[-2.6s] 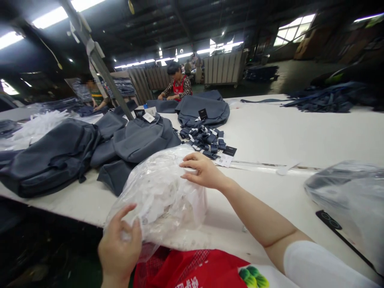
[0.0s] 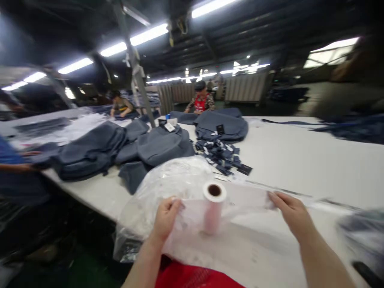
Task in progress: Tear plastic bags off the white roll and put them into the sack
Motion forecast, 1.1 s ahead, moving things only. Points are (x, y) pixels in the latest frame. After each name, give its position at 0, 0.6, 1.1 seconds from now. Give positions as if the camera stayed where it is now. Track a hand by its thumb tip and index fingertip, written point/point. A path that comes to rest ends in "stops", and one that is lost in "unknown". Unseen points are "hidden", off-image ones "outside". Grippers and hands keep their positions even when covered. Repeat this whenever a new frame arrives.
white roll of plastic bags: (213, 208) (217, 199) (214, 197)
thin translucent plastic bag: (187, 218) (177, 216) (186, 221)
thin translucent plastic bag: (247, 200) (265, 203) (248, 229)
left hand: (183, 200)/(184, 209) (153, 194)/(159, 191) unknown
right hand: (274, 195)/(274, 204) (307, 190)/(303, 198) (222, 194)/(217, 174)

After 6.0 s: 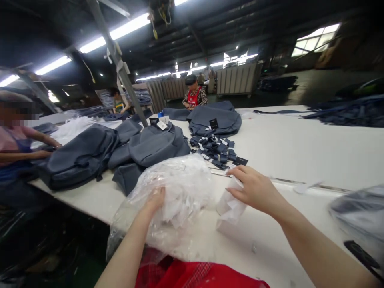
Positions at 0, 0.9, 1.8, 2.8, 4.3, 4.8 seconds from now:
white roll of plastic bags: (233, 204) (231, 201) (223, 192) (224, 201) (216, 186) (221, 194)
thin translucent plastic bag: hidden hidden (222, 208) (194, 208) (200, 230) (175, 218)
left hand: (169, 188)/(166, 184) (169, 191)/(167, 190) (222, 210)/(218, 214) (181, 207)/(178, 214) (232, 248)/(244, 232) (162, 204)/(167, 201)
right hand: (232, 187)/(228, 176) (222, 188)/(222, 174) (227, 217)/(233, 214) (303, 185)/(306, 161) (205, 178)/(211, 164) (214, 180)/(210, 167)

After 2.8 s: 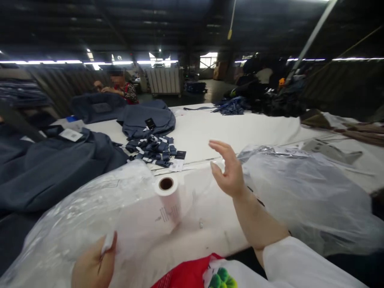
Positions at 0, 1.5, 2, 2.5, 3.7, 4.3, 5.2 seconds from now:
white roll of plastic bags: (169, 200) (153, 192) (159, 198) (151, 206) (159, 197) (153, 206) (152, 213)
thin translucent plastic bag: (137, 228) (145, 251) (108, 261) (118, 235) outside hidden hidden
left hand: (117, 239)/(115, 250) (179, 244)/(186, 222) (75, 259)/(88, 247) (123, 228)/(90, 210) outside unknown
right hand: (211, 162)/(209, 145) (139, 188)/(144, 169) (148, 186)/(142, 174) (132, 194)/(135, 185) (155, 171)/(155, 168) (147, 183)/(146, 177) (137, 208)/(135, 193)

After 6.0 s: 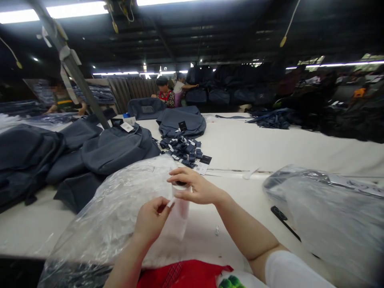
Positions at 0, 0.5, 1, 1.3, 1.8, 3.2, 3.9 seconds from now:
white roll of plastic bags: (180, 206) (177, 195) (174, 201) (179, 211) (181, 214) (185, 191) (184, 185)
thin translucent plastic bag: (174, 216) (178, 216) (163, 217) (155, 225) (137, 241) hidden hidden
thin translucent plastic bag: hidden hidden (201, 193) (211, 187) (216, 205) (216, 205) (208, 211)
left hand: (172, 203)/(170, 211) (176, 215)/(172, 225) (158, 214)/(155, 224) (141, 219)/(138, 228) (100, 239)/(104, 238) unknown
right hand: (174, 195)/(168, 183) (177, 217)/(187, 209) (217, 179)/(219, 186) (233, 166)/(233, 171) (242, 170)/(248, 155) (182, 179)/(181, 170) (171, 172)/(173, 165)

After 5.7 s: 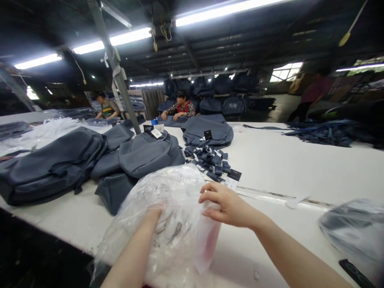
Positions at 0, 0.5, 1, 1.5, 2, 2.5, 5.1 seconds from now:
white roll of plastic bags: (209, 232) (210, 237) (213, 237) (213, 246) (212, 216) stops
thin translucent plastic bag: hidden hidden hidden (204, 243) (205, 229) (206, 228) (211, 233)
right hand: (205, 213)/(201, 206) (205, 215)/(199, 207) (204, 223)/(199, 212) (211, 236)/(196, 219) (209, 218)/(202, 196) (228, 247)/(237, 255) unknown

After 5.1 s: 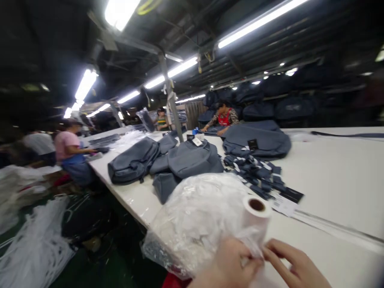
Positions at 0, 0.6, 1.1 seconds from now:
left hand: (263, 269)/(261, 271) (261, 262)/(255, 267) (250, 253)/(246, 250)

